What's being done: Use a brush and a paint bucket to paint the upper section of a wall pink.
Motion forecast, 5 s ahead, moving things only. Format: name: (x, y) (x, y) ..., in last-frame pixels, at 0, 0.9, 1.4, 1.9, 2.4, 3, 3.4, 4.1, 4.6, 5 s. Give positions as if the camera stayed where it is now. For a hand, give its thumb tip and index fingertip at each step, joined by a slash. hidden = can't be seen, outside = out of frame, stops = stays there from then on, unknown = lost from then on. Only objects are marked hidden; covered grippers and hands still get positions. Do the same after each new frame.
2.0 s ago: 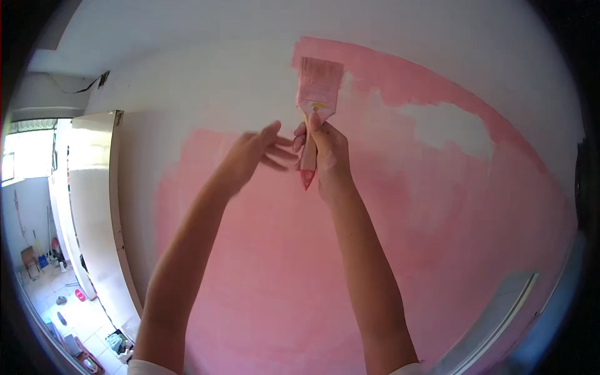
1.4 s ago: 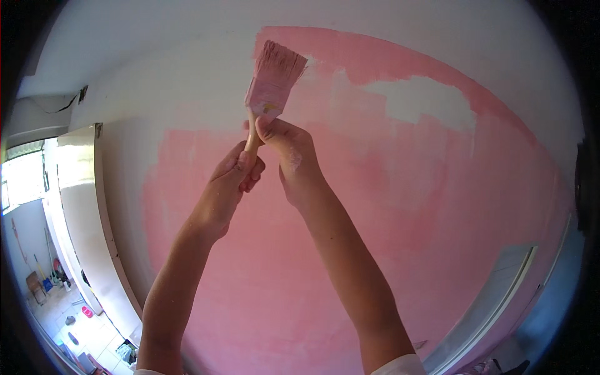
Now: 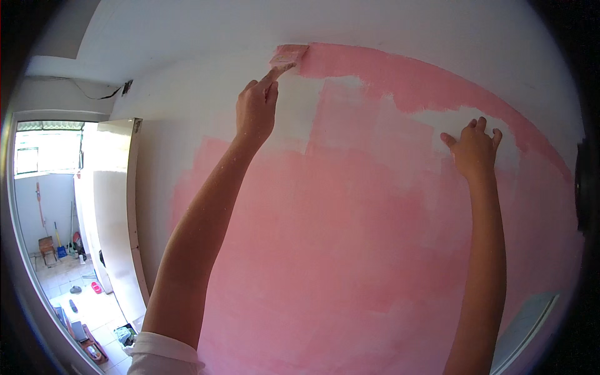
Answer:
wooden-handled paintbrush: (281, 67) (287, 56) (290, 59) (288, 58) (269, 66) (267, 63) (269, 72) (262, 57) (263, 58) (257, 53)
left hand: (274, 84)/(278, 68) (277, 63)/(279, 57) (280, 67)/(284, 63) (277, 67)/(281, 65) (258, 79)/(263, 69) (257, 76)/(260, 67) (253, 75)/(254, 66) (254, 66)/(255, 57) (254, 67)/(258, 61) (246, 60)/(247, 56)
right hand: (449, 134)/(469, 137) (448, 135)/(473, 128) (449, 125)/(470, 139) (451, 128)/(475, 125) (451, 132)/(474, 126) (450, 129)/(476, 126) (447, 131)/(475, 124) stops

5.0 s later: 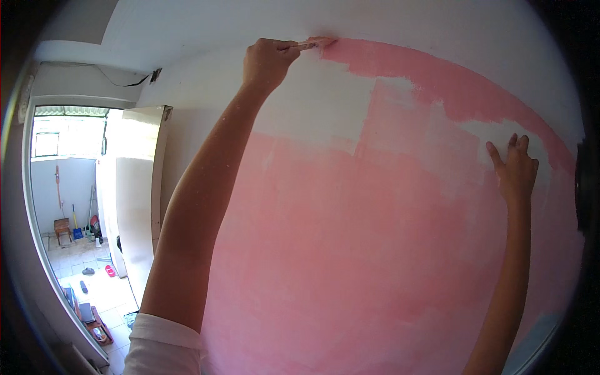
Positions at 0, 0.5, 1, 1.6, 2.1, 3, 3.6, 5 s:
wooden-handled paintbrush: (307, 45) (310, 50) (299, 68) (304, 65) (306, 63) (317, 59) (302, 90) (357, 76)
left hand: (295, 51)/(295, 47) (298, 61)/(302, 53) (289, 80)/(291, 67) (292, 80)/(294, 69) (297, 76)/(300, 61) (311, 80)/(312, 64) (293, 114)/(296, 99) (352, 94)/(361, 81)

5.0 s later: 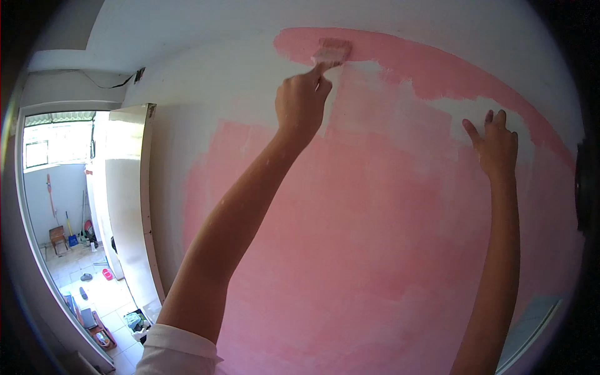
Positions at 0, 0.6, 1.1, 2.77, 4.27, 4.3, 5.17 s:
wooden-handled paintbrush: (326, 62) (329, 52) (331, 56) (259, 48) (260, 41) (261, 42) (264, 36)
left hand: (322, 79)/(331, 66) (328, 66)/(328, 55) (327, 67)/(324, 59) (253, 61)/(255, 51) (250, 45)/(249, 42) (250, 46)/(249, 44) (255, 39)/(252, 40)
right hand: (468, 122)/(494, 116) (468, 121)/(493, 116) (469, 122)/(494, 115) (477, 109)/(498, 123) (276, 106)/(262, 98) stops

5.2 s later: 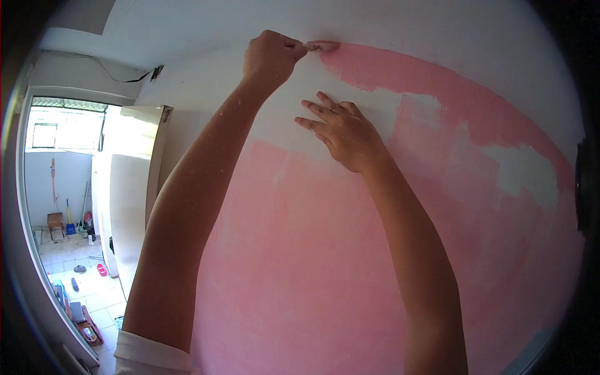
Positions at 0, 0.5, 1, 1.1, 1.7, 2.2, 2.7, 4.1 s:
wooden-handled paintbrush: (312, 47) (298, 51) (311, 62) (304, 72) (308, 56) (278, 74) (284, 55) (286, 50)
left hand: (302, 49)/(297, 49) (290, 57)/(288, 55) (300, 75)/(300, 67) (290, 78)/(292, 67) (304, 69)/(303, 62) (262, 87)/(265, 77) (274, 64)/(275, 55) (276, 56)/(274, 51)

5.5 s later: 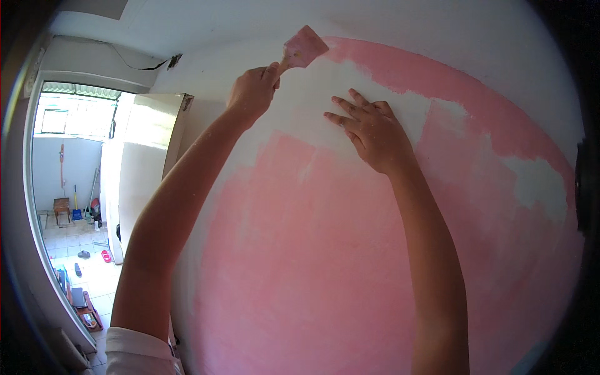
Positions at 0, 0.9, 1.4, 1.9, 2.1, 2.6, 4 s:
wooden-handled paintbrush: (293, 57) (312, 65) (311, 59) (317, 52) (314, 63) (316, 51) (313, 52)
left hand: (277, 65)/(273, 89) (284, 91)/(284, 84) (286, 73)/(286, 69) (293, 63)/(287, 63) (286, 71)/(281, 70) (281, 78)/(285, 65) (272, 80)/(286, 55)

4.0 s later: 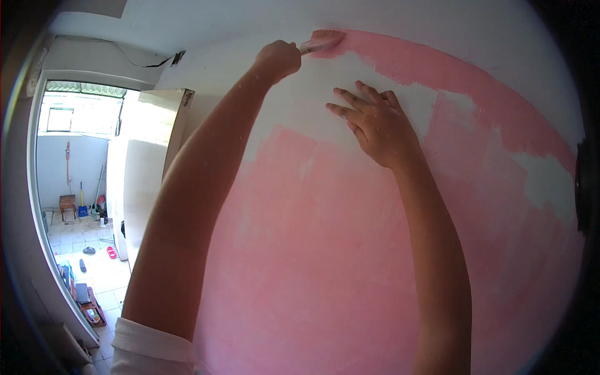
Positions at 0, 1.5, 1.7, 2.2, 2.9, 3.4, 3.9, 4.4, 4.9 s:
wooden-handled paintbrush: (314, 45) (280, 51) (285, 49) (295, 41) (298, 43) (286, 49) (292, 46) (284, 45) (288, 50)
left hand: (273, 74)/(287, 49) (255, 63)/(250, 64) (263, 58)/(256, 61) (275, 46)/(264, 57) (273, 58)/(267, 62) (267, 63)/(254, 67) (265, 58)/(263, 60) (263, 55)/(256, 62) (258, 59)/(256, 58)

